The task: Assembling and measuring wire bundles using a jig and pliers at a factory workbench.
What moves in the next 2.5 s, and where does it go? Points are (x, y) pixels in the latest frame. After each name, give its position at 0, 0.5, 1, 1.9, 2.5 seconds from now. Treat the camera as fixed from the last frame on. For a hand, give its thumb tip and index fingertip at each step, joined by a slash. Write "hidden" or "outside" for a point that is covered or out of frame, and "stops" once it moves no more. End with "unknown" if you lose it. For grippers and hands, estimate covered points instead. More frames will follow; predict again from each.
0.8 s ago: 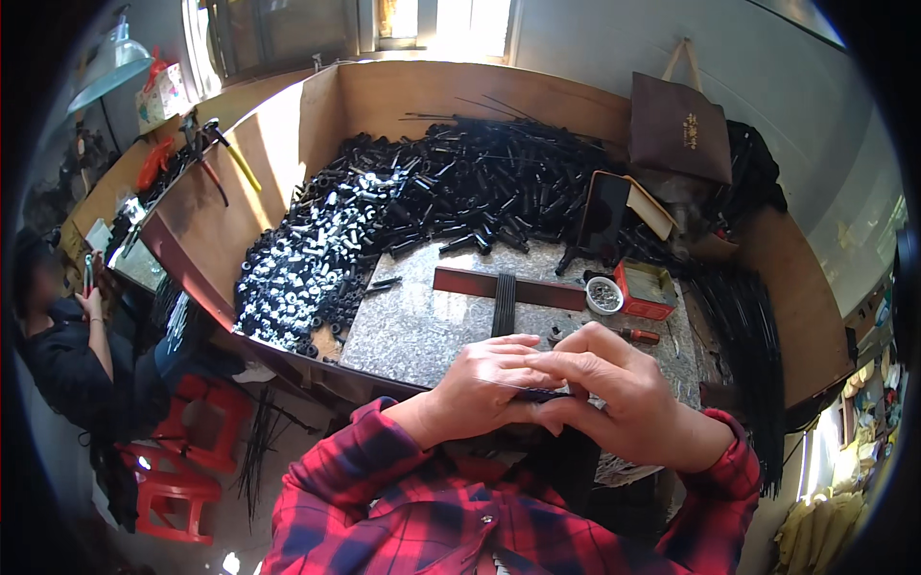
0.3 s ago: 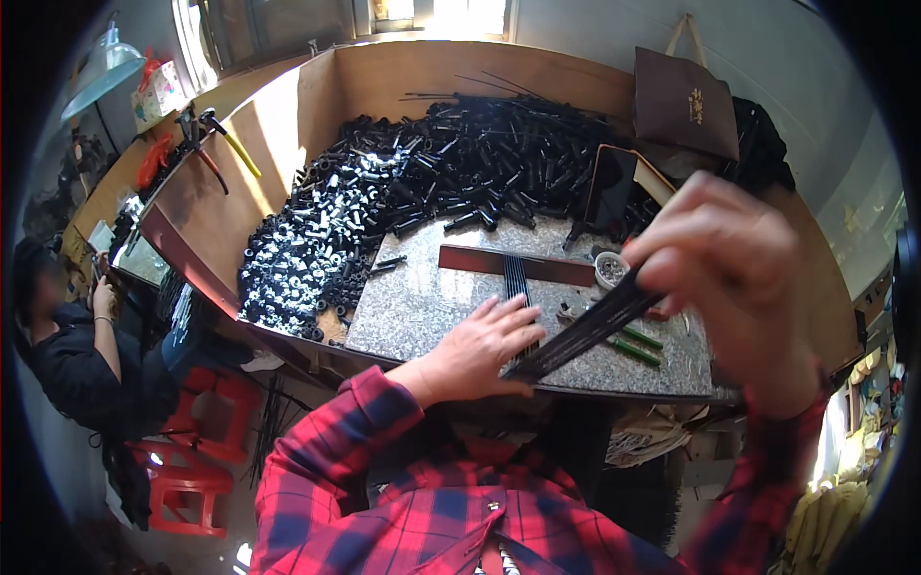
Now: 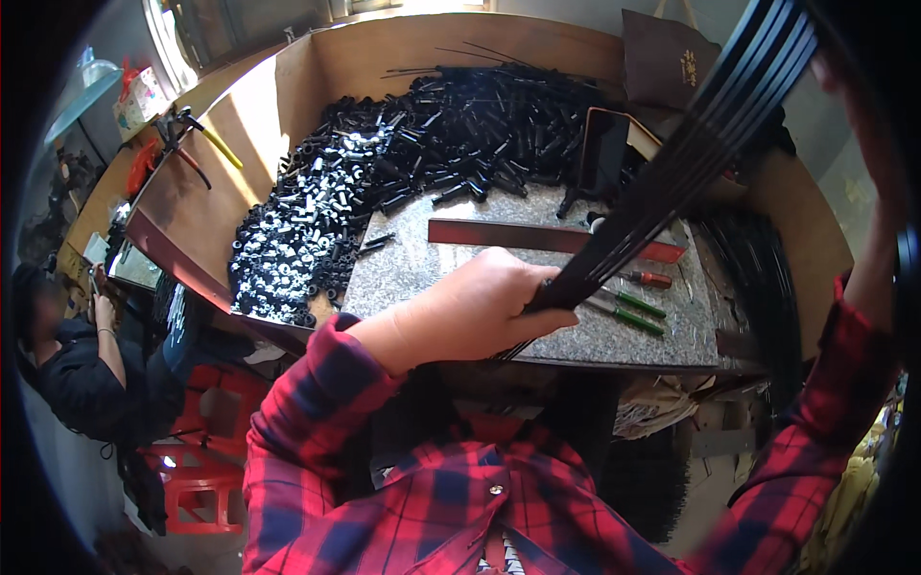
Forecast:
bundle of black wire ribs: (626, 237) (461, 311) (541, 285) (553, 307) (545, 364)
left hand: (567, 327)/(563, 302) (410, 278)/(425, 280) (493, 351)/(511, 346) (523, 303)/(508, 225) (582, 417)/(580, 295)

